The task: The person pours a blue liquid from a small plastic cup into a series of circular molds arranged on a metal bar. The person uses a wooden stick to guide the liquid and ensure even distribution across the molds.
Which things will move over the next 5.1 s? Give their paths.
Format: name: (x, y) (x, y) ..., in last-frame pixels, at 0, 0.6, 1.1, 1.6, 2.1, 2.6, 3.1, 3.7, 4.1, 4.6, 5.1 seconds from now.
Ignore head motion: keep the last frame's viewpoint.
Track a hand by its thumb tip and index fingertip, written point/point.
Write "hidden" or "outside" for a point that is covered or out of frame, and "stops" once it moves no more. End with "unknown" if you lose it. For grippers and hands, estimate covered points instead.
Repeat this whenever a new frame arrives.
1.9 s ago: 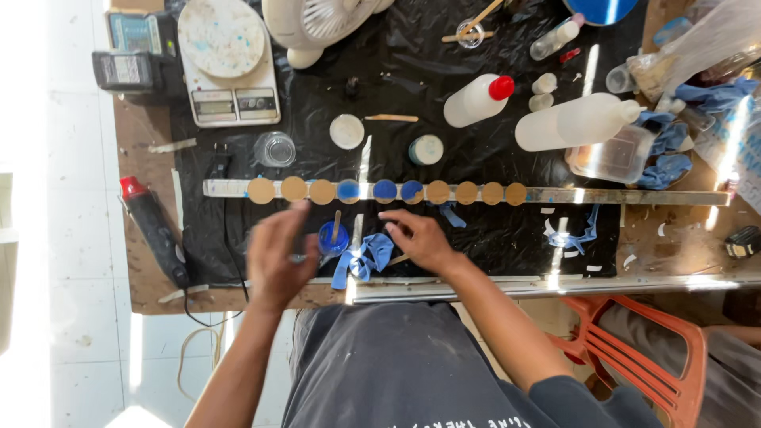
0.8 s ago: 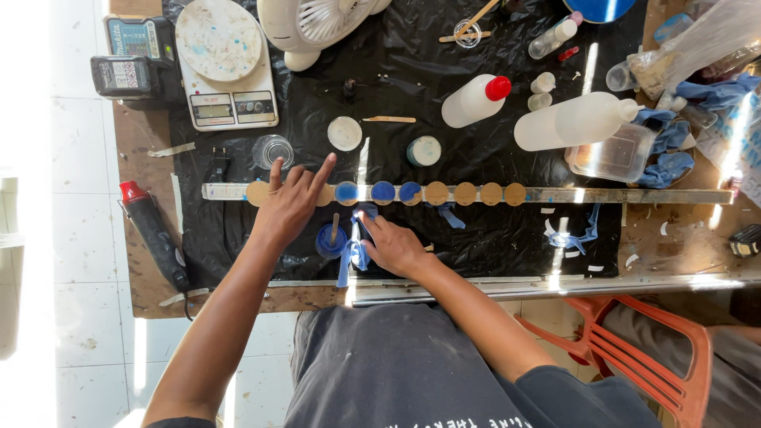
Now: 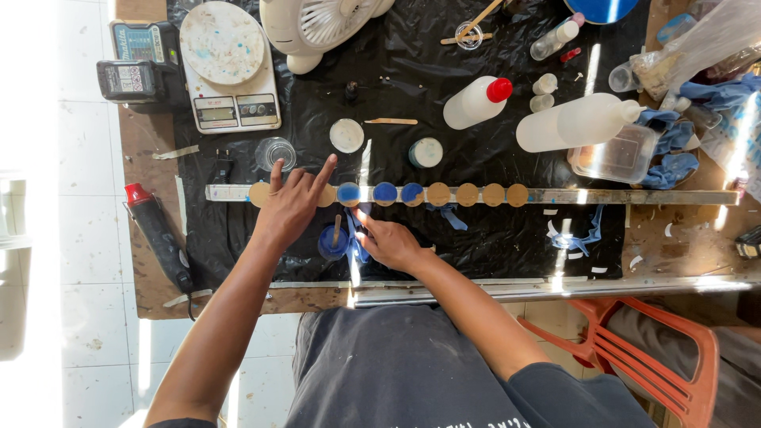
small plastic cup of blue liquid: (334, 241) (334, 241) (334, 241) (334, 241) (334, 241) (334, 241) (332, 242) (335, 242) (347, 241) (394, 239) (402, 221)
wooden stirring stick with blue tip: (337, 229) (337, 229) (337, 229) (337, 229) (337, 229) (337, 229) (337, 230) (342, 231) (361, 232) (421, 235) (438, 215)
left hand: (307, 190)/(331, 161) (308, 196)/(330, 164) (303, 236)/(303, 206) (332, 268)/(312, 234) (321, 258)/(301, 229) (327, 273)/(309, 233) (333, 262)/(323, 225) (338, 259)/(328, 225) (352, 257)/(341, 225) (392, 258)/(388, 222) (396, 236)/(395, 204)
right hand: (362, 238)/(356, 209) (370, 240)/(364, 223) (390, 253)/(381, 238) (413, 245)/(406, 234) (410, 250)/(402, 239) (379, 255)/(370, 245) (367, 255)/(360, 244) (386, 258)/(379, 248) (390, 254)/(389, 226) (427, 235)/(420, 232) (462, 199)/(454, 202)

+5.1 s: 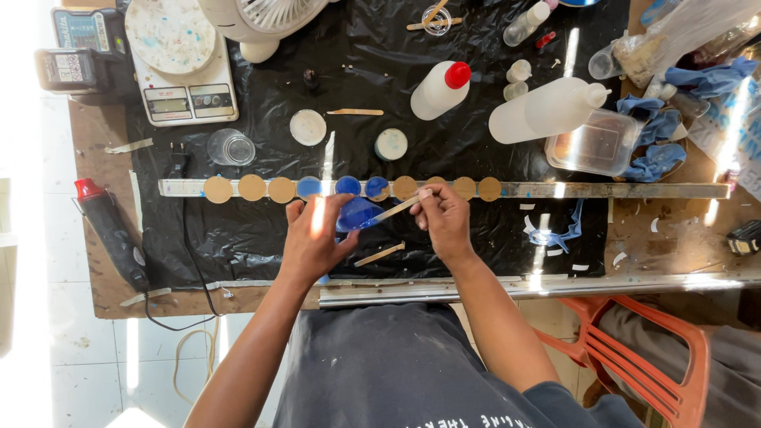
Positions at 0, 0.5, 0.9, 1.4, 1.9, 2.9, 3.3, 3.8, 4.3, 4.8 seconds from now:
small plastic cup of blue liquid: (356, 215) (345, 201) (336, 203) (333, 205) stops
wooden stirring stick with blue tip: (396, 209) (400, 182) (399, 181) (402, 179) (401, 180) (402, 182) (402, 183) (396, 183) (394, 175) (397, 173)
left hand: (355, 231)/(349, 197) (348, 217)/(334, 184) (346, 219)/(326, 184) (343, 224)/(320, 190) (343, 223)/(321, 189) (345, 225)/(323, 190) (346, 225)/(324, 190) (346, 226)/(323, 191) stops
right hand: (424, 192)/(416, 195) (422, 172)/(415, 173) (421, 171)/(415, 170) (429, 168)/(421, 169) (427, 168)/(420, 169) (427, 170)/(419, 171) (424, 173)/(416, 173) (415, 173)/(407, 173) (412, 171)/(403, 169) (421, 167)/(413, 166)

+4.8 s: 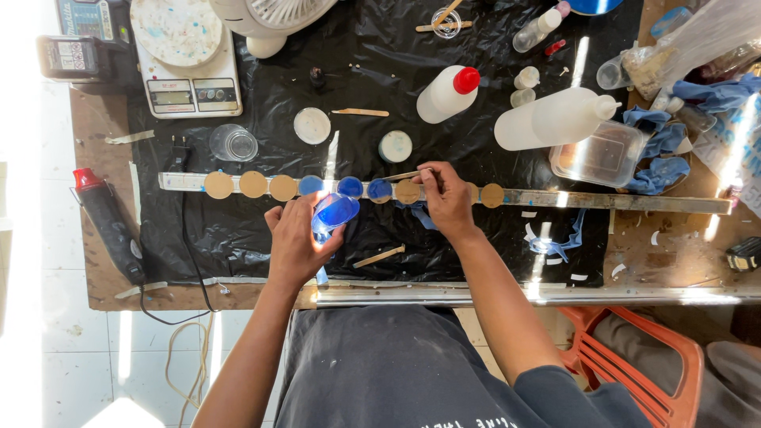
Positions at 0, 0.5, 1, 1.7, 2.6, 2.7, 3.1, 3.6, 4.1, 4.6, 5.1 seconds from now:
small plastic cup of blue liquid: (337, 212) (335, 213) (339, 212) (372, 214) (378, 192) (378, 193) (378, 193) (376, 195) (373, 196) (372, 196) (369, 228)
wooden stirring stick with blue tip: (402, 176) (402, 175) (414, 180) (397, 209) (434, 184) (436, 183) (427, 182) (428, 181) (428, 181) (439, 184) (394, 228)
left hand: (346, 229)/(322, 196) (344, 229)/(321, 196) (349, 230)/(328, 194) (371, 229)/(368, 195) (378, 209)/(373, 173) (378, 208)/(373, 172) (381, 208)/(374, 173) (381, 212)/(373, 175) (380, 214)/(369, 176) (380, 215)/(366, 178) (378, 245)/(372, 211)
right hand: (426, 171)/(418, 169) (425, 171)/(417, 169) (442, 173)/(434, 172) (413, 201)/(405, 200) (467, 174)/(458, 176) (470, 173)/(462, 175) (453, 183)/(445, 180) (454, 181)/(447, 178) (453, 180)/(445, 178) (477, 178)/(467, 178) (409, 229)/(400, 195)

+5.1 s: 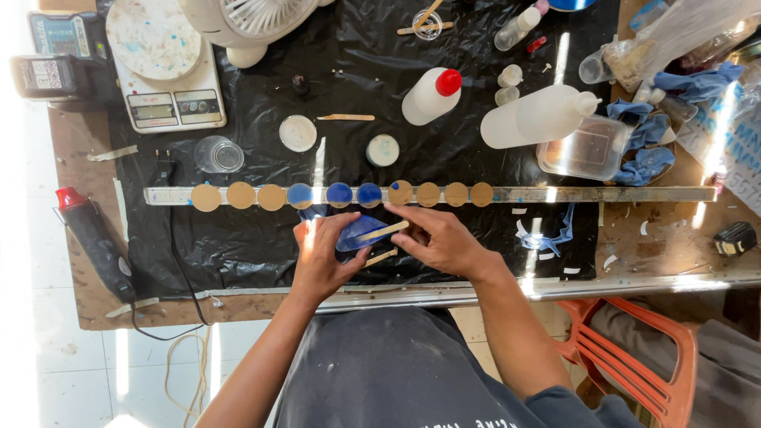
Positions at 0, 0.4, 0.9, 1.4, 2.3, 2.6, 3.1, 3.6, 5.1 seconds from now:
small plastic cup of blue liquid: (358, 233) (345, 242) (342, 240) (343, 240) (355, 232) (375, 230) (376, 217) (377, 210) (369, 204)
wooden stirring stick with blue tip: (382, 232) (368, 236) (365, 234) (365, 234) (378, 227) (389, 231) (409, 213) (415, 203) (420, 184)
left hand: (367, 250)/(359, 216) (359, 256)/(344, 222) (356, 255)/(340, 220) (354, 254)/(340, 219) (365, 248)/(352, 213) (378, 246)/(371, 211) (373, 231)/(370, 197) (372, 224)/(369, 190) (376, 219)/(363, 184)
right hand: (397, 232)/(387, 199) (412, 214)/(405, 179) (403, 207)/(397, 177) (401, 213)/(397, 175) (409, 256)/(411, 235) (406, 225)/(400, 215) (431, 204)/(426, 212) (441, 194)/(432, 202) (445, 182)/(440, 188)

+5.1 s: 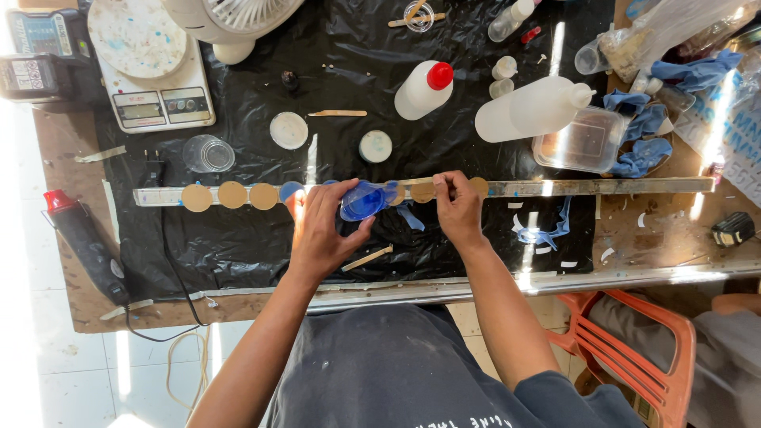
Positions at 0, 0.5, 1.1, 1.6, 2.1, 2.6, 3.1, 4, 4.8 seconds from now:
wooden stirring stick with blue tip: (416, 181) (416, 179) (414, 184) (412, 186) (412, 185) (414, 185) (411, 188) (407, 200) (429, 184)
right hand: (440, 178)/(436, 184) (443, 176)/(438, 182) (438, 177)/(433, 184) (437, 178)/(433, 185) (435, 177)/(431, 185) (438, 177)/(434, 183) (431, 182)/(427, 188) (425, 202)/(423, 201) (460, 176)/(451, 185)

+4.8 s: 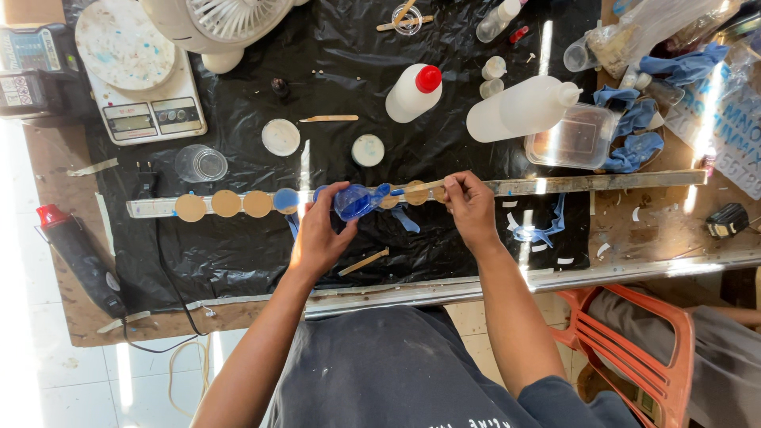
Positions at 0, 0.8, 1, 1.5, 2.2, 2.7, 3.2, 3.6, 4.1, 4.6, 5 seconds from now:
right hand: (451, 177)/(442, 187) (430, 186)/(426, 192) (427, 188)/(425, 194) (439, 184)/(437, 190) (434, 179)/(432, 188) (440, 179)/(439, 185) (444, 179)/(441, 185) (445, 182)/(444, 186) (439, 187)/(436, 191) (442, 185)/(439, 189) (445, 180)/(443, 185)

